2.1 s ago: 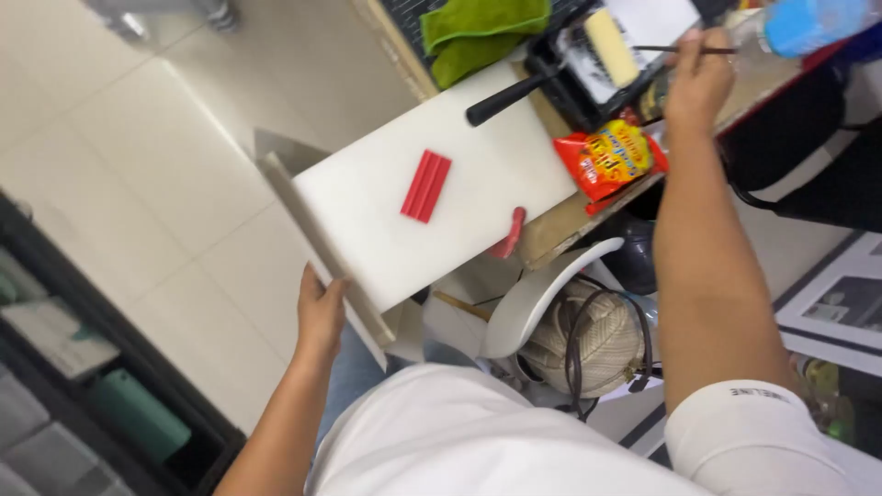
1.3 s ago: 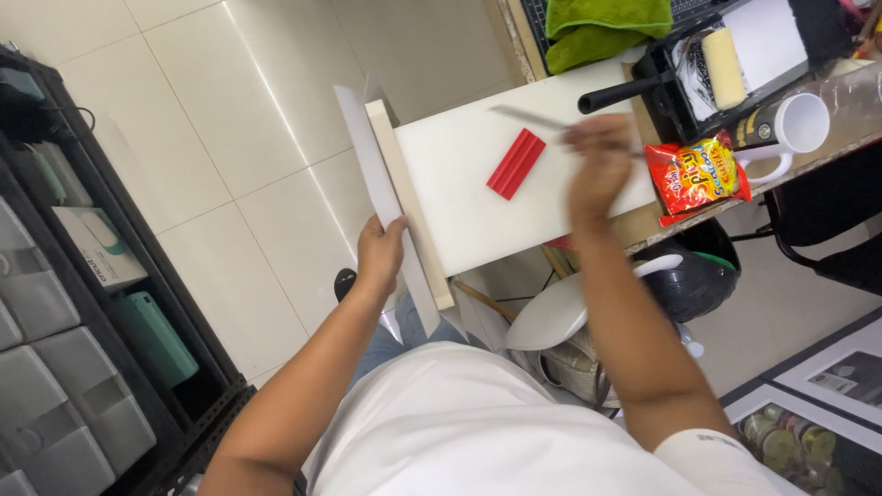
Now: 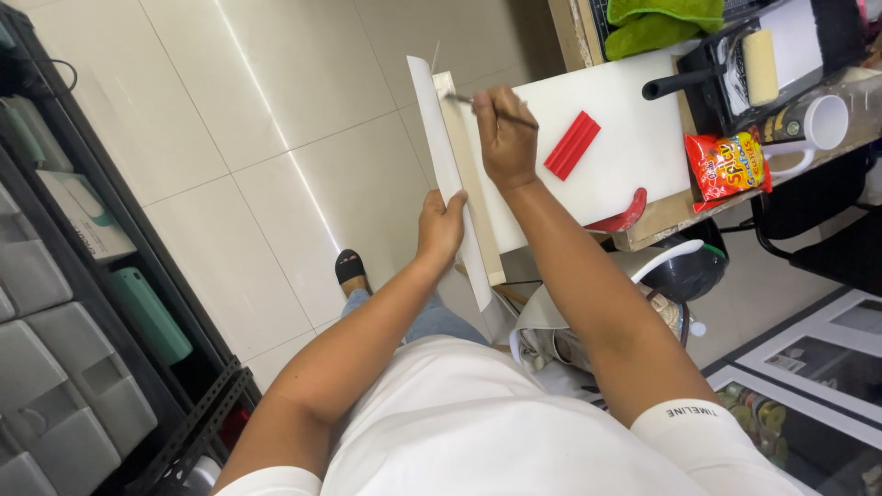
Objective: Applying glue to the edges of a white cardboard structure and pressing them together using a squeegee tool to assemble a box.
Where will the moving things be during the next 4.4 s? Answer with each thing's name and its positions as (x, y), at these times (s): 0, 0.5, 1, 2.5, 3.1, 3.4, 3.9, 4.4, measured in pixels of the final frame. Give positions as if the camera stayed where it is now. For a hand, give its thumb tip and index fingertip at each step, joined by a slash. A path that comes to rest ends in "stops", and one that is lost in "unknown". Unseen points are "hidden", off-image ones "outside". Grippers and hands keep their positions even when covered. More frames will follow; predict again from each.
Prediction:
thin dark glue brush: (491, 110) (517, 233) (550, 314) (844, 64) (833, 96) (551, 223) (532, 273) (551, 324)
white cardboard box structure with flaps: (459, 180) (459, 181) (463, 176) (482, 173) (464, 178) stops
left hand: (458, 192)/(458, 198) (455, 188)/(457, 198) (461, 189)/(458, 197) (486, 187)/(481, 188) (465, 192)/(462, 191) (460, 191)/(455, 194) (458, 195)/(456, 199) (463, 198)/(458, 199)
right hand: (483, 96)/(481, 113) (502, 216)/(503, 231) (541, 293)/(532, 302) (857, 42)/(821, 66) outside/(843, 80) (550, 212)/(538, 221) (511, 258)/(512, 264) (535, 302)/(531, 315)

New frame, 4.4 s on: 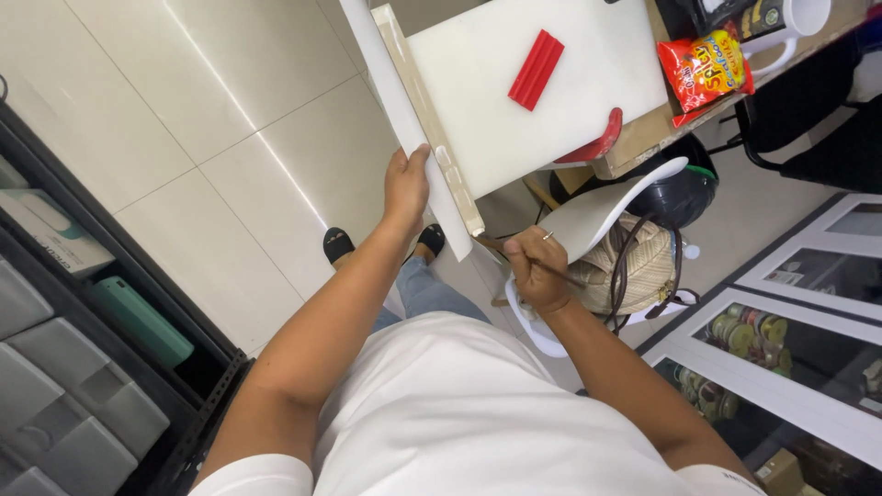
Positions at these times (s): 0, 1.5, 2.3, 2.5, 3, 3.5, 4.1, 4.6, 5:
thin dark glue brush: (531, 260) (524, 236) (538, 262) (533, 254) (549, 247) (474, 144) (495, 184) (489, 101) (476, 150)
right hand: (511, 240)/(509, 254) (499, 219)/(498, 224) (517, 244)/(513, 254) (510, 242)/(505, 247) (521, 232)/(516, 242) (450, 130)/(452, 142) (478, 170)/(487, 190) (464, 96)/(469, 122) (448, 133)/(461, 154)

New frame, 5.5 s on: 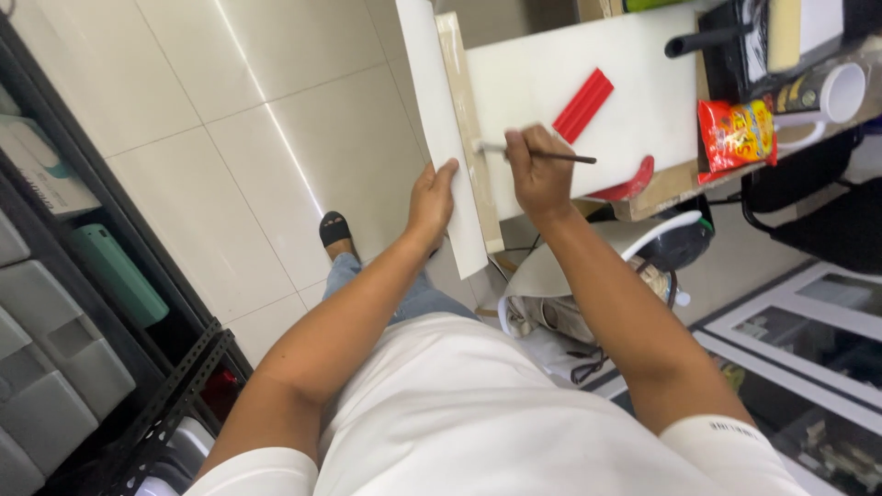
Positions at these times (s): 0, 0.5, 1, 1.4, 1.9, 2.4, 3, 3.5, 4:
thin dark glue brush: (537, 153) (508, 127) (511, 161) (516, 102) (496, 44) (513, 44) (495, 21) (489, 28) (477, 39)
right hand: (507, 131)/(510, 154) (484, 109)/(485, 123) (492, 144)/(493, 157) (495, 81)/(491, 97) (470, 23)/(478, 49) (488, 19)/(494, 54) outside/(479, 30) (464, 0)/(477, 31) (456, 14)/(470, 43)

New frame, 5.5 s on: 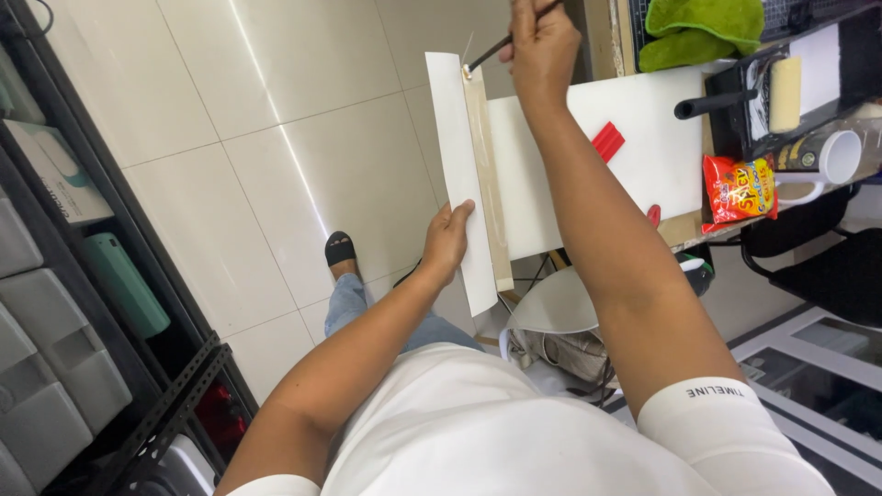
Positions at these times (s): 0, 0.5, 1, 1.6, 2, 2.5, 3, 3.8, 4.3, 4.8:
thin dark glue brush: (513, 36) (523, 37) (527, 65) (545, 170) (560, 191) (535, 161) (521, 140) (554, 314) (556, 305) (561, 344)
left hand: (466, 202)/(477, 201) (466, 202)/(478, 200) (466, 201)/(478, 201) (470, 198)/(470, 199) (471, 198)/(466, 194) (470, 198)/(466, 195) (467, 197)/(466, 196) (472, 197)/(469, 194) (472, 195)/(469, 191) (483, 198)/(471, 191)
right hand: outside/(518, 28) outside/(527, 43) (525, 45)/(522, 68) (527, 145)/(524, 164) (540, 166)/(533, 184) (511, 136)/(511, 154) (501, 119)/(498, 134) (539, 293)/(538, 308) (542, 285)/(535, 286) (549, 322)/(538, 328)

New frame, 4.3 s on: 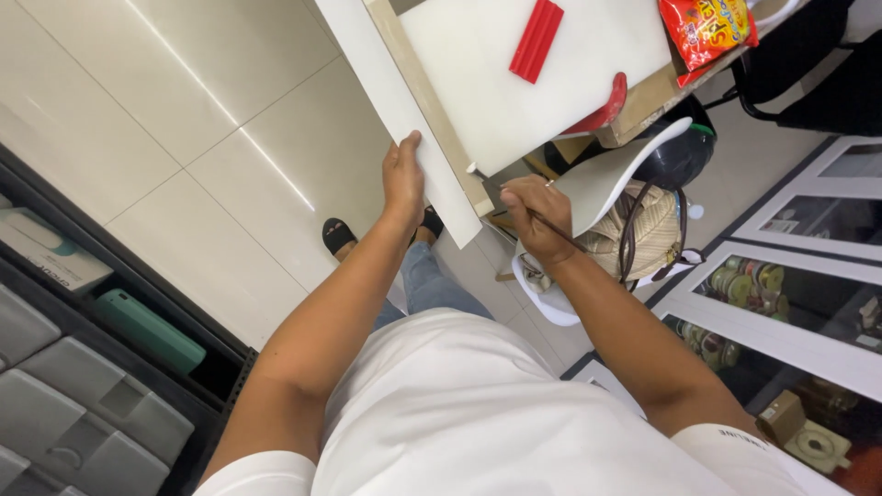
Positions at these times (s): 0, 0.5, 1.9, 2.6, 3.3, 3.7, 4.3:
thin dark glue brush: (526, 209) (545, 248) hidden hidden hidden hidden hidden
red plastic squeegee: (536, 40) (536, 40) (536, 23) (369, 132) (398, 124) (400, 129) (477, 186)
white cardboard box structure with flaps: (412, 107) (413, 104) (436, 55) (435, 81) (438, 68) (440, 59) (441, 71)
left hand: (412, 128)/(413, 126) (419, 125)/(413, 124) (464, 146)/(454, 125) (431, 90)/(441, 79) (433, 77)/(441, 68) (407, 73)/(441, 70) (405, 83)/(459, 71)
right hand: (505, 194)/(501, 199) (526, 230)/(519, 239) (535, 1)/(571, 4) (391, 94)/(369, 111) (448, 86)/(393, 86) (450, 99)/(400, 100) (463, 181)/(501, 187)

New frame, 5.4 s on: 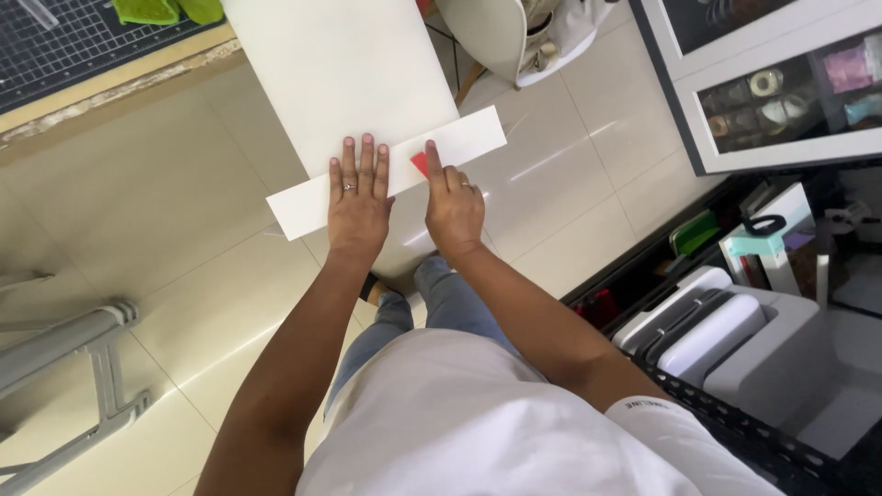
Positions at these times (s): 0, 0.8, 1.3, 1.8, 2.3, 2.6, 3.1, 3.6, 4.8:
red plastic squeegee: (425, 165) (413, 165) (482, 140) (497, 141) (396, 176) (408, 162) (370, 181) (323, 207) (328, 229)
white cardboard box structure with flaps: (390, 171) (388, 173) (385, 175) (394, 171) (409, 162) (403, 165) (409, 165) (405, 165) (398, 170)
left hand: (392, 197)/(385, 148) (392, 198)/(371, 147) (376, 205)/(338, 156) (373, 206)/(361, 164) (387, 202)/(350, 157) (342, 225)/(260, 184) (351, 220)/(273, 177) (348, 220)/(271, 175) (344, 223)/(263, 182)
right hand: (441, 182)/(433, 147) (430, 186)/(418, 149) (483, 161)/(495, 123) (496, 158)/(512, 116) (406, 196)/(403, 154) (422, 186)/(425, 167) (385, 200)/(379, 178) (350, 217)/(315, 191) (340, 217)/(328, 221)

